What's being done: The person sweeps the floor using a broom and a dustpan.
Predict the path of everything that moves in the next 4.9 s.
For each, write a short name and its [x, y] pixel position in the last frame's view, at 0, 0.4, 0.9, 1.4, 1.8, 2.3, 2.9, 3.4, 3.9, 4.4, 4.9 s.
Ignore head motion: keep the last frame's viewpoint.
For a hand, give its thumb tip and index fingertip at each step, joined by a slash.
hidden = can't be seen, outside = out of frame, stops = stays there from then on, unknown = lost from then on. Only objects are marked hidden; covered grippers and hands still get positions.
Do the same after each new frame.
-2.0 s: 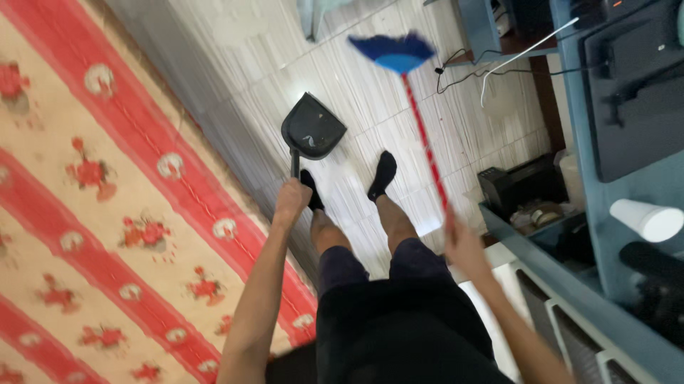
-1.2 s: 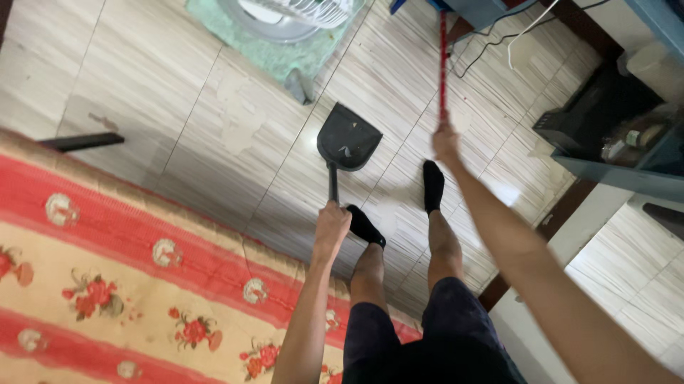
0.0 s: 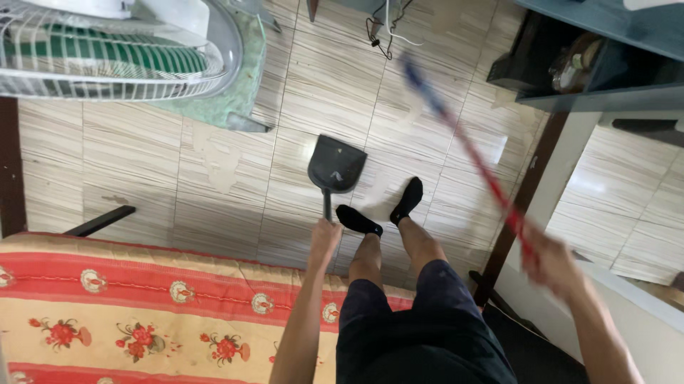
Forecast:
blue broom with red handle: [466, 144] [469, 50] [443, 120] [504, 114] [482, 84] [453, 175] [429, 160] [549, 94] [471, 103] [460, 181] [508, 79]
black long-handled dustpan: [336, 170] [361, 164] [372, 156] [377, 145] [364, 149] [367, 151] [364, 166] [368, 158] [366, 154] [364, 153] [377, 126]
left hand: [335, 222]/[330, 227] [355, 214]/[351, 221] [366, 199]/[363, 204] [365, 192]/[361, 198] [354, 188]/[347, 190] [350, 177]/[345, 185] [339, 207]/[341, 215] [349, 204]/[341, 207] [347, 186]/[339, 189] [353, 172]/[343, 175] [351, 155]/[341, 157]
right hand: [521, 225]/[512, 220] [467, 94]/[467, 81] [460, 202]/[465, 179] [553, 193]/[547, 175] [477, 135]/[480, 122] [511, 251]/[502, 227] [472, 235]/[467, 213] [580, 157]/[572, 139] [472, 178]/[472, 172] [502, 279]/[499, 255] [505, 102]/[507, 94]

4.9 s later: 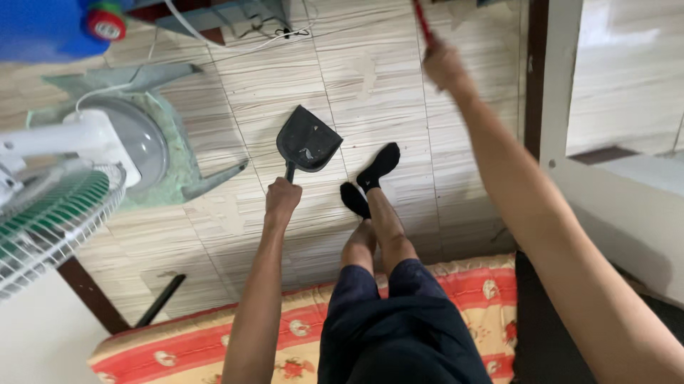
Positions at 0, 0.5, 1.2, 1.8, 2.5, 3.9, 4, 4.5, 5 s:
blue broom with red handle: [422, 21] [361, 158] [394, 124] [385, 198] [321, 171] [326, 242] [333, 274] [314, 204] [418, 261]
black long-handled dustpan: [307, 144] [308, 138] [285, 119] [303, 121] [298, 120] [306, 100] [310, 102] [319, 110] [360, 114]
left hand: [292, 186]/[287, 189] [308, 165]/[303, 166] [265, 134]/[261, 133] [259, 137]/[252, 131] [269, 119]/[265, 111] [255, 98]/[255, 89] [259, 99]/[259, 94] [284, 106]/[288, 95] [311, 101]/[306, 92]
right hand: [430, 50]/[431, 36] [404, 245]/[403, 221] [372, 167]/[371, 167] [360, 307]/[373, 285] [275, 228]/[286, 220] [252, 331]/[264, 310] [253, 337]/[261, 324] [273, 244]/[275, 234] [353, 293]/[360, 285]

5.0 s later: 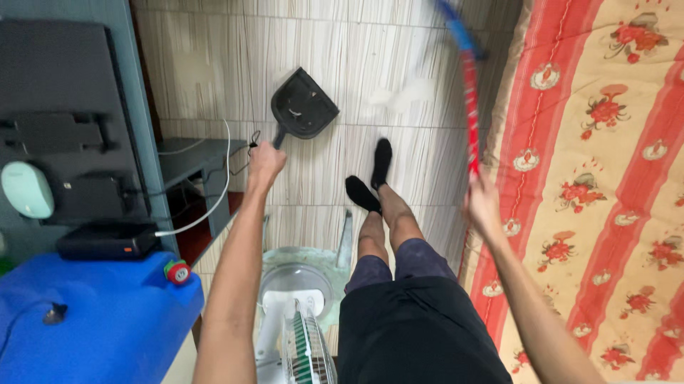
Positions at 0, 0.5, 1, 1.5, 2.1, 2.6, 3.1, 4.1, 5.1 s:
blue broom with red handle: [470, 87] [366, 109] [208, 14] outside [245, 20] outside outside outside outside
black long-handled dustpan: [301, 110] [308, 96] [273, 84] [260, 66] [262, 76] [263, 44] [265, 45] [262, 43] [271, 14]
left hand: [278, 153]/[272, 154] [280, 135]/[277, 140] [277, 146]/[286, 151] [263, 134]/[270, 132] [263, 141]/[271, 140] [263, 113]/[272, 117] [260, 91]/[264, 102] [254, 88]/[254, 98] [261, 67]/[257, 74]
right hand: [472, 174]/[472, 162] [403, 187]/[404, 173] [284, 46]/[269, 30] [278, 5]/outside [322, 77]/[316, 62] [398, 35]/[399, 23] [326, 1]/outside outside outside

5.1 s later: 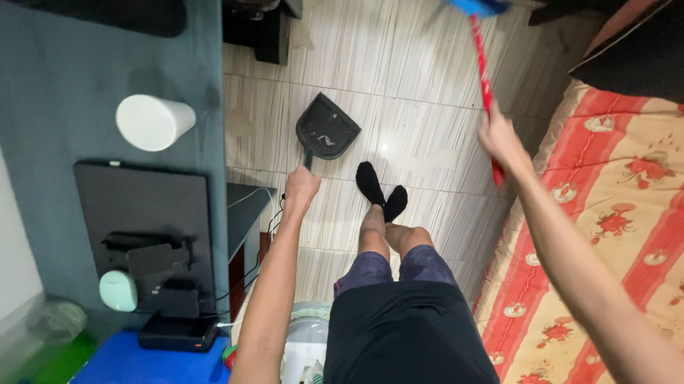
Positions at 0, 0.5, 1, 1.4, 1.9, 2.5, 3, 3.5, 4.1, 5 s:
blue broom with red handle: [482, 66] [398, 156] [545, 78] [449, 155] [555, 125] [482, 175] [495, 247] [488, 165] [502, 155] [536, 164]
black long-handled dustpan: [325, 131] [339, 128] [385, 102] [401, 118] [435, 103] [445, 100] [504, 85] [521, 84] [561, 27] [548, 29]
left hand: [312, 176]/[307, 178] [331, 161]/[326, 162] [357, 142]/[349, 143] [381, 143]/[373, 142] [403, 129]/[393, 129] [409, 117]/[403, 115] [471, 62]/[467, 58] [509, 48]/[501, 40] outside outside
right hand: [481, 125]/[484, 118] [421, 207]/[423, 190] [530, 127]/[543, 112] [468, 208]/[467, 191] [528, 167]/[541, 158] [467, 254]/[465, 243] [482, 240]/[478, 238] [452, 207]/[455, 202] [495, 147]/[499, 160] [489, 187]/[473, 181]

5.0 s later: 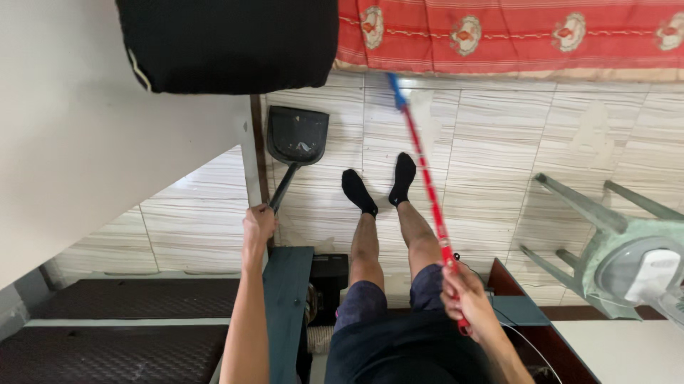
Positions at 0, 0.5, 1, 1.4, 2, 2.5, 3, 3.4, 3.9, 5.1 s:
blue broom with red handle: [423, 171] [450, 112] [347, 121] [361, 182] [499, 88] [377, 90] [395, 173] [518, 158] hidden [485, 143]
black long-handled dustpan: [296, 142] [310, 125] [298, 126] [294, 132] [345, 108] [349, 106] [348, 131] [336, 126] [316, 111] [328, 149]
left hand: [268, 209]/[275, 211] [277, 193]/[277, 191] [261, 186]/[270, 190] [264, 186]/[273, 193] [303, 168]/[302, 168] [303, 162]/[298, 160] [308, 170]/[315, 179] [281, 193]/[282, 199] [259, 171]/[262, 178] [267, 185]/[262, 186]
right hand: [444, 270]/[439, 259] [424, 142]/[433, 132] [369, 168]/[373, 154] [427, 271]/[423, 259] [496, 81]/[490, 88] [391, 105]/[390, 91] [446, 241]/[442, 229] [513, 230]/[517, 221] [474, 52]/[482, 45] [485, 201]/[490, 186]

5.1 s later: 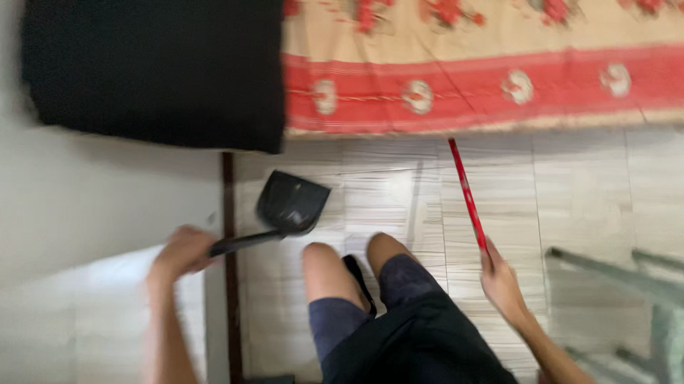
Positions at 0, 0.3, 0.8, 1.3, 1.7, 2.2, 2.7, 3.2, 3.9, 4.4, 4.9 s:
blue broom with red handle: [466, 190] [467, 151] [428, 160] [389, 170] [358, 177] [424, 155] [425, 176] [425, 195] [504, 127] [517, 164] [381, 259]
black long-handled dustpan: [289, 210] [306, 206] [300, 184] [293, 198] [292, 208] [310, 208] [339, 200] [350, 211] [341, 212] [301, 239] [289, 286]
left hand: [214, 255]/[207, 256] [213, 224]/[219, 228] [219, 219]/[221, 225] [216, 216]/[215, 227] [201, 207]/[199, 220] [222, 218]/[214, 236] [274, 220]/[273, 226] [283, 205]/[272, 222] [283, 220]/[274, 233] [269, 298]/[259, 302] [283, 316]/[285, 313]
right hand: [484, 255]/[487, 239] [464, 179]/[470, 167] [464, 115]/[471, 107] [371, 115]/[370, 102] [426, 227]/[421, 210] [464, 192]/[459, 177] [412, 104]/[413, 99] [482, 190]/[475, 180] [506, 139]/[505, 129] [516, 197]/[524, 192] [453, 311]/[448, 293]

